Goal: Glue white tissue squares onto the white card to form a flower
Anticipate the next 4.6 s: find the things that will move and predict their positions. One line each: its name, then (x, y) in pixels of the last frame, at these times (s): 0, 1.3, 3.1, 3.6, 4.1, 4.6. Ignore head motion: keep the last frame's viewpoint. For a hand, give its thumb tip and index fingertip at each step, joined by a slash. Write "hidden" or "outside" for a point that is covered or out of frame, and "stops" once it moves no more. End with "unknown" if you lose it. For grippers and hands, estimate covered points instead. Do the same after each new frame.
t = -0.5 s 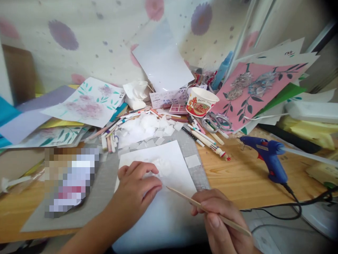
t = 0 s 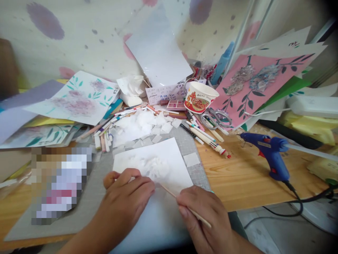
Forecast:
wooden craft stick: (185, 205) (174, 215) hidden hidden hidden (201, 205)
white tissue square: hidden hidden hidden hidden (156, 136) (149, 146)
left hand: (147, 188)/(154, 190) (147, 181)/(151, 186) (149, 129)/(152, 129) (168, 124)/(167, 118) (154, 131)/(154, 133) (146, 147)/(149, 148)
right hand: (185, 206)/(176, 207) (180, 213)/(169, 212) unknown

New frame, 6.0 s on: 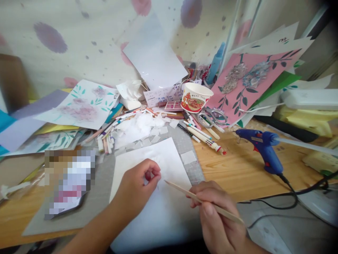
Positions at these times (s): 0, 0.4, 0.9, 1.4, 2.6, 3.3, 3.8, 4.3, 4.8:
wooden craft stick: (204, 202) (183, 193) (180, 191) (191, 195) hidden (168, 185) (146, 183) (154, 189) (162, 196)
white tissue square: hidden hidden hidden (139, 147) (141, 151) (151, 176) (147, 175) (152, 177) hidden
left hand: (157, 176)/(157, 176) (155, 173)/(157, 174) (129, 159)/(130, 158) (145, 146)/(145, 149) (145, 152)/(145, 154) (148, 176)/(151, 182) (143, 178)/(149, 174) (142, 180)/(147, 186) (144, 179)/(151, 176)
right hand: (208, 204)/(197, 200) (185, 196)/(175, 197) (182, 195)/(172, 192) (194, 196)/(185, 192) unknown

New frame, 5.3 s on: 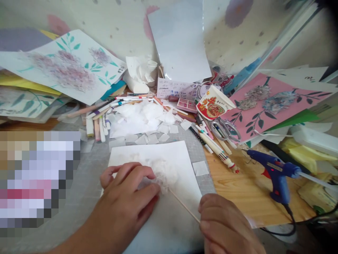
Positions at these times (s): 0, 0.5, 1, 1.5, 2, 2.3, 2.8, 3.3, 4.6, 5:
wooden craft stick: (195, 219) (201, 221) (206, 212) (204, 204) (225, 195) (227, 196) (227, 196) hidden (209, 192) (201, 189)
white tissue square: hidden hidden hidden hidden hidden hidden (158, 131) (171, 182) (166, 183) (164, 181)
left hand: (153, 188)/(159, 194) (157, 191)/(162, 196) (156, 191)/(162, 195) (152, 191)/(162, 195) (133, 145)/(132, 148) (147, 129)/(147, 131) (160, 128)/(159, 129) (161, 178)/(162, 188) (156, 182)/(162, 188) (156, 186)/(160, 193)
right hand: (205, 232)/(197, 233) (194, 220)/(188, 221) (198, 205)/(189, 209) (197, 198)/(187, 206) (226, 190)/(209, 191) (230, 195)/(210, 203) (226, 191)/(212, 196) unknown

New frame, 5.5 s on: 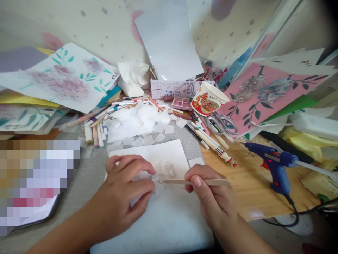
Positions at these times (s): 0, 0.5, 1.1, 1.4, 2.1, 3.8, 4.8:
wooden craft stick: (196, 182) (211, 180) (227, 177) (223, 173) (189, 185) (192, 183) (202, 183)
white tissue square: hidden (157, 129) (159, 128) (161, 166) (159, 182) (158, 178) (161, 180)
left hand: (148, 185)/(155, 191) (157, 132)/(160, 131) (165, 129)/(164, 130) (160, 160)/(159, 164) (153, 178)/(156, 185) (149, 181)/(153, 185) (151, 185)/(156, 189)
right hand: (194, 177)/(187, 187) (213, 176)/(200, 185) (228, 172)/(213, 174) (224, 168)/(211, 168) (184, 183)/(181, 196) (187, 179)/(181, 187) (196, 181)/(189, 189)

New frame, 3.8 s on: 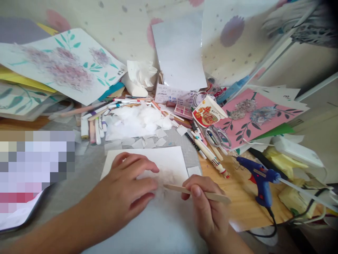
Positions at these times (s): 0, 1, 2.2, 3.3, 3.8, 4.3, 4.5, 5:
wooden craft stick: (197, 193) (207, 193) (197, 191) (209, 187) hidden hidden hidden hidden
left hand: (151, 187)/(154, 192) (151, 191)/(156, 195) (148, 181)/(153, 188) (142, 177)/(146, 178) unknown
right hand: (192, 188)/(184, 196) (202, 190)/(193, 199) (193, 185)/(185, 195) (209, 179)/(201, 186) unknown

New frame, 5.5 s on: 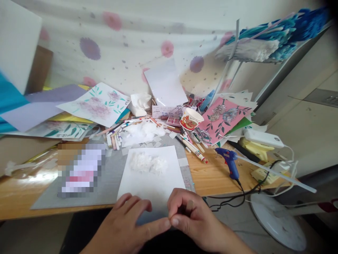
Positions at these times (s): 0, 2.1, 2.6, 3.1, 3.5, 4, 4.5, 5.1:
wooden craft stick: hidden hidden hidden (202, 181) (182, 168) (172, 177) (176, 173) (176, 171)
right hand: (169, 220)/(173, 222) (231, 170)/(235, 170) unknown

